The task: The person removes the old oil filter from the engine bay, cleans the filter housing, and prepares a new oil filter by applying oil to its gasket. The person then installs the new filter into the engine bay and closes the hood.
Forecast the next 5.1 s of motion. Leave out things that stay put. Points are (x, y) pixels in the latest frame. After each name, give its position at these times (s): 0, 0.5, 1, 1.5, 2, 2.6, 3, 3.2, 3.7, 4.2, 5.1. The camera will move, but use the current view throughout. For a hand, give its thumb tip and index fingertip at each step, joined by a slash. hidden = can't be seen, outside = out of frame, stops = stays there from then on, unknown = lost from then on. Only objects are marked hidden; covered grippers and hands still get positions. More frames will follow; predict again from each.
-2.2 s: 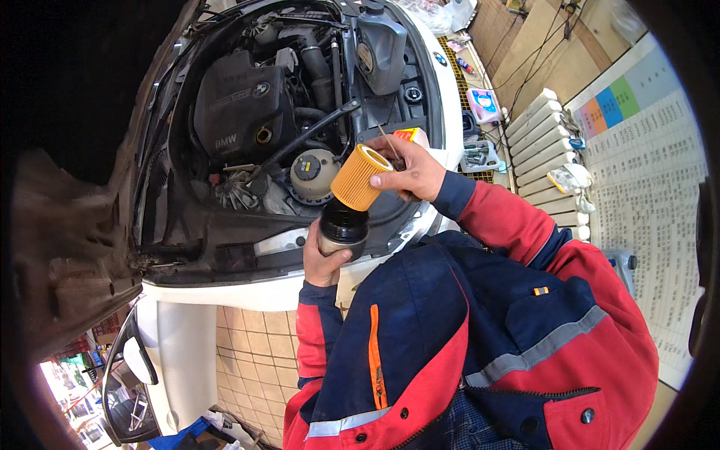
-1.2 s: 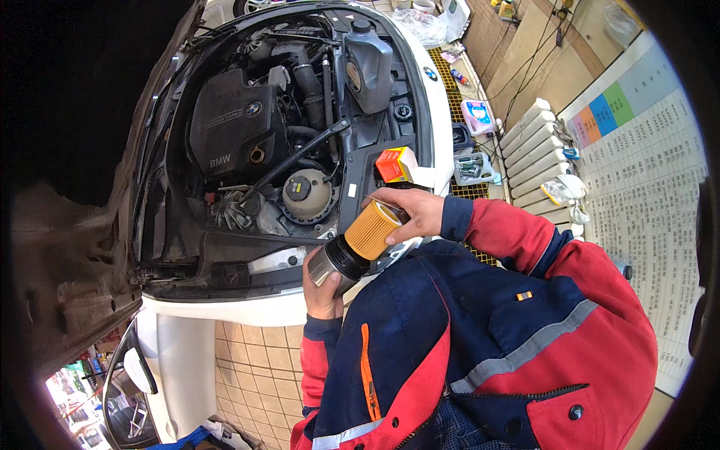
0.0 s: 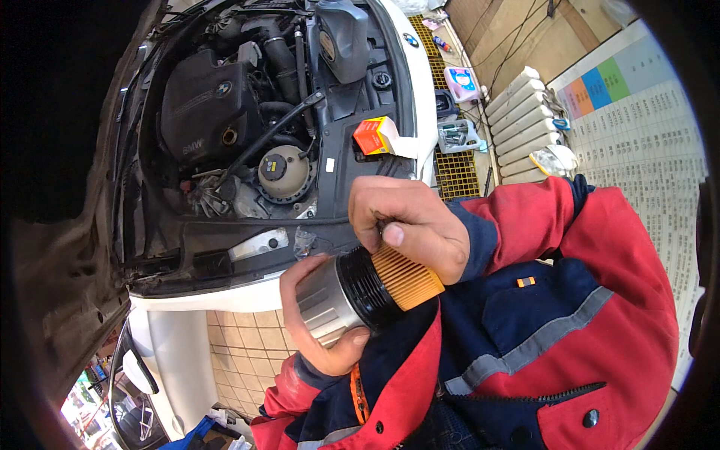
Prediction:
yellow pleated oil filter: (407, 277) (356, 229) (389, 294) (349, 286) (202, 326) (245, 265) (247, 233) (255, 232) (259, 230) (255, 237) (255, 237)
black and silver filter housing cap: (343, 296) (320, 270) (328, 322) (302, 313) (232, 328) (268, 270) (263, 237) (269, 237) (272, 240) stops
small dark-handled screwdriver: (386, 185) (405, 240) (426, 311) (352, 247) (323, 222) (322, 207) (354, 191) (349, 192) (344, 197) (329, 213) (328, 218)
small clear plastic bag: (305, 241) (305, 241) (305, 241) (305, 241) (305, 241) (307, 235) (336, 227) (333, 233) (328, 237) (309, 241) (330, 250)
left hand: (371, 327)/(310, 256) (318, 292)/(304, 238) (371, 367)/(311, 281) (325, 345)/(282, 271) (212, 359)/(219, 300) (273, 279)/(259, 263) (277, 229)/(256, 249) (287, 228)/(262, 247) (288, 238)/(262, 253) (307, 245)/(303, 236) (312, 238)/(314, 226)
right hand: (390, 235)/(376, 232) (371, 252)/(341, 185) (429, 328)/(375, 236) (370, 317)/(335, 248) (324, 234)/(316, 219) (320, 222)/(315, 214) (349, 215)/(347, 204) (344, 221)/(344, 207) (336, 225)/(337, 212) (322, 219)/(323, 214) (326, 223)/(329, 220)

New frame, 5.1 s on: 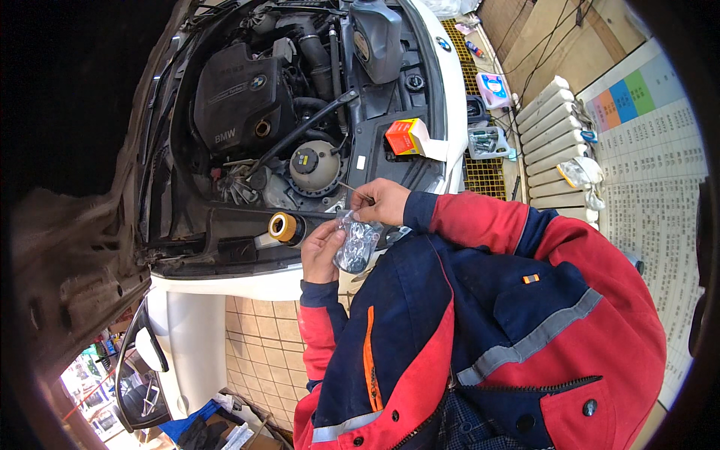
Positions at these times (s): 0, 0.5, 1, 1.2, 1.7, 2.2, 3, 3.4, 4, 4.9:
small dark-handled screwdriver: (356, 213) (356, 216) (358, 220) (361, 222) (366, 226) (374, 224) (387, 222) (383, 222) (377, 222) (402, 189)
small clear plastic bag: (356, 243) (336, 213) (344, 215) (354, 219) (357, 227) (370, 238) (387, 239) (370, 277) (370, 245) (378, 212)
black rubber O-ring: (353, 256) hidden hidden hidden hidden hidden hidden hidden hidden (383, 216)
left hand: (339, 230)/(342, 220) (317, 208)/(320, 206) (333, 210)/(328, 209) (340, 211)/(337, 209) (349, 217)/(347, 219) (365, 227)/(362, 231) (392, 245)/(385, 238) (368, 275)/(367, 271) (354, 230)/(368, 235) (371, 227)/(374, 213)
right hand: (354, 218)/(357, 215) (358, 220)/(362, 225) (360, 225)/(365, 228) (362, 225)/(368, 227) (368, 234)/(370, 240) (368, 231)/(372, 231) (392, 223)/(387, 233) (455, 173)/(464, 191) (372, 238)/(379, 230) (395, 206)/(393, 197)

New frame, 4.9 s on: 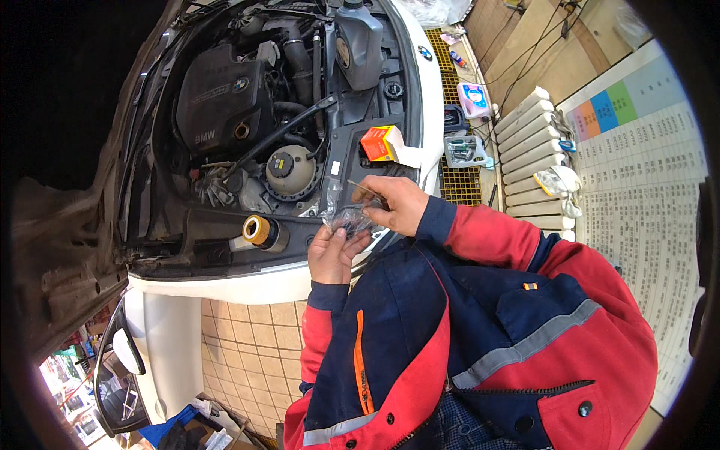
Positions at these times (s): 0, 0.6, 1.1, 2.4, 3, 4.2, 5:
yellow pleated oil filter: (257, 229) (257, 229) (257, 229) (257, 229) (257, 229) (269, 217) (254, 240)
black and silver filter housing cap: (276, 236) (276, 236) (276, 236) (276, 236) (276, 236) (279, 241) (276, 269)
small dark-handled screwdriver: (372, 193) (381, 216) (387, 233) (467, 359) (418, 298) (273, 237) (295, 252)
small clear plastic bag: (348, 216) (339, 213) (377, 247) (465, 280) hidden hidden hidden
black rubber O-ring: (353, 220) (365, 236) (375, 248) hidden hidden (260, 243) (269, 259)
left hand: (341, 231)/(345, 218) (338, 232)/(341, 222) (367, 252)/(373, 243) (455, 279)/(445, 277) (329, 278)/(320, 272) (298, 243)/(271, 226) (278, 280)/(269, 246)
right hand: (365, 210)/(363, 202) (359, 224)/(353, 214) (386, 238)/(388, 230) (463, 362)/(465, 357) (419, 300)/(420, 294) (273, 245)/(261, 235) (292, 265)/(286, 251)

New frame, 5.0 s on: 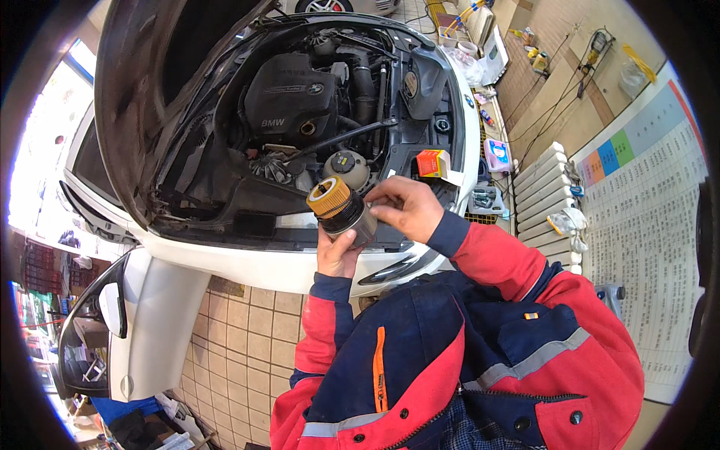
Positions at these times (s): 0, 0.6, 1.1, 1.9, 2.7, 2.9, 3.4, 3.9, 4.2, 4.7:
yellow pleated oil filter: (328, 198) (325, 183) (348, 176) (342, 180) (343, 173) (343, 175) (346, 175) (348, 175) (355, 179) (359, 184)
black and silver filter housing cap: (349, 223) (345, 213) (349, 207) (345, 211) (337, 203) (338, 204) (344, 205) (340, 203) (347, 206) (353, 209)
small dark-handled screwdriver: (379, 202) (379, 179) (375, 177) (373, 176) (375, 174) (377, 175) (377, 179) (372, 174) (372, 186) hidden
black rubber O-ring: (347, 210) (341, 198) (348, 197) (344, 200) (339, 192) (339, 194) (344, 194) (341, 192) (349, 198) (355, 201)
left hand: (349, 233)/(340, 207) (314, 218)/(337, 197) (356, 219)/(336, 187) (354, 221)/(334, 196) (359, 212)/(315, 191) (358, 214)/(316, 193) (361, 214)/(323, 193) (362, 214)/(319, 190) (370, 218)/(330, 192) (374, 220)/(335, 195)
right hand: (374, 213)/(370, 202) (402, 194)/(381, 175) (403, 175)/(376, 175) (388, 177)/(363, 174) (383, 178)/(363, 176) (384, 176)/(364, 174) (386, 182)/(367, 181) (383, 181)/(367, 178) (384, 186)/(367, 185) (393, 183)/(383, 187)

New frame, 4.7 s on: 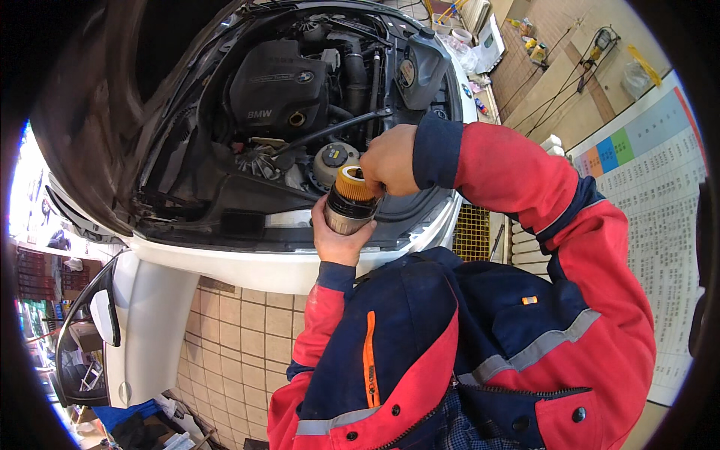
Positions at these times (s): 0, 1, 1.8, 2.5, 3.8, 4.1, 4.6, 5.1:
yellow pleated oil filter: (354, 183) (299, 182) (318, 190) (336, 182) (326, 185) (326, 185) (358, 197) (381, 217)
black and silver filter housing cap: (349, 211) (318, 208) (325, 220) (337, 220) (335, 211) (330, 216) (333, 217) (355, 236)
small dark-handled screwdriver: hidden hidden (362, 180) (367, 191) (380, 219) (378, 217) hidden hidden
black rubber O-ring: (351, 204) (314, 200) (323, 215) (336, 211) (329, 211) (326, 213) (336, 214) (358, 234)
left hand: (371, 223)/(329, 196) (342, 213)/(295, 196) (346, 235)/(306, 193) (321, 226)/(337, 200) (330, 222)/(317, 190) (328, 223)/(313, 191) (354, 232)/(324, 199) (366, 248)/(351, 216)
right hand: (394, 185)/(382, 190) (346, 190)/(346, 169) (370, 189)/(365, 169) (379, 193)/(361, 190) (390, 229)/(383, 215) (388, 231)/(377, 214) (396, 221)/(376, 211) (413, 225)/(395, 219)

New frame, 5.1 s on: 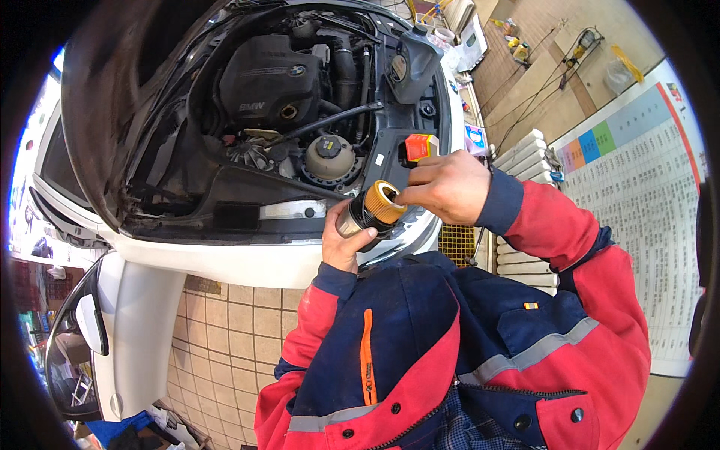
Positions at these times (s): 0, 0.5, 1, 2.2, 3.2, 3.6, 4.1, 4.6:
yellow pleated oil filter: (385, 201) (407, 217) (369, 194) (410, 205) (356, 183) (320, 175) (323, 156) (337, 141)
black and silver filter housing cap: (359, 220) (374, 225) (362, 227) (379, 218) (347, 217) (326, 208) (327, 192) (327, 180)
small dark-handled screwdriver: hidden hidden (409, 205) (390, 179) (392, 196) (421, 172) (402, 174) (399, 171)
black rubber O-ring: (366, 216) (383, 223) (364, 220) (388, 213) (351, 209) (324, 200) (331, 180) (332, 171)
left hand: (372, 232)/(353, 202) (392, 246)/(367, 204) (346, 221)/(363, 200) (392, 246)/(353, 191) (319, 211)/(341, 195) (301, 203)/(345, 192) (304, 192)/(330, 174) (347, 193)/(298, 171)
right hand: (424, 203)/(407, 198) (415, 195)/(408, 189) (422, 209)/(404, 208) (402, 184)/(391, 174) (399, 201)/(385, 197) (432, 172)/(422, 167) (412, 183)/(404, 170) (411, 181)/(400, 165)

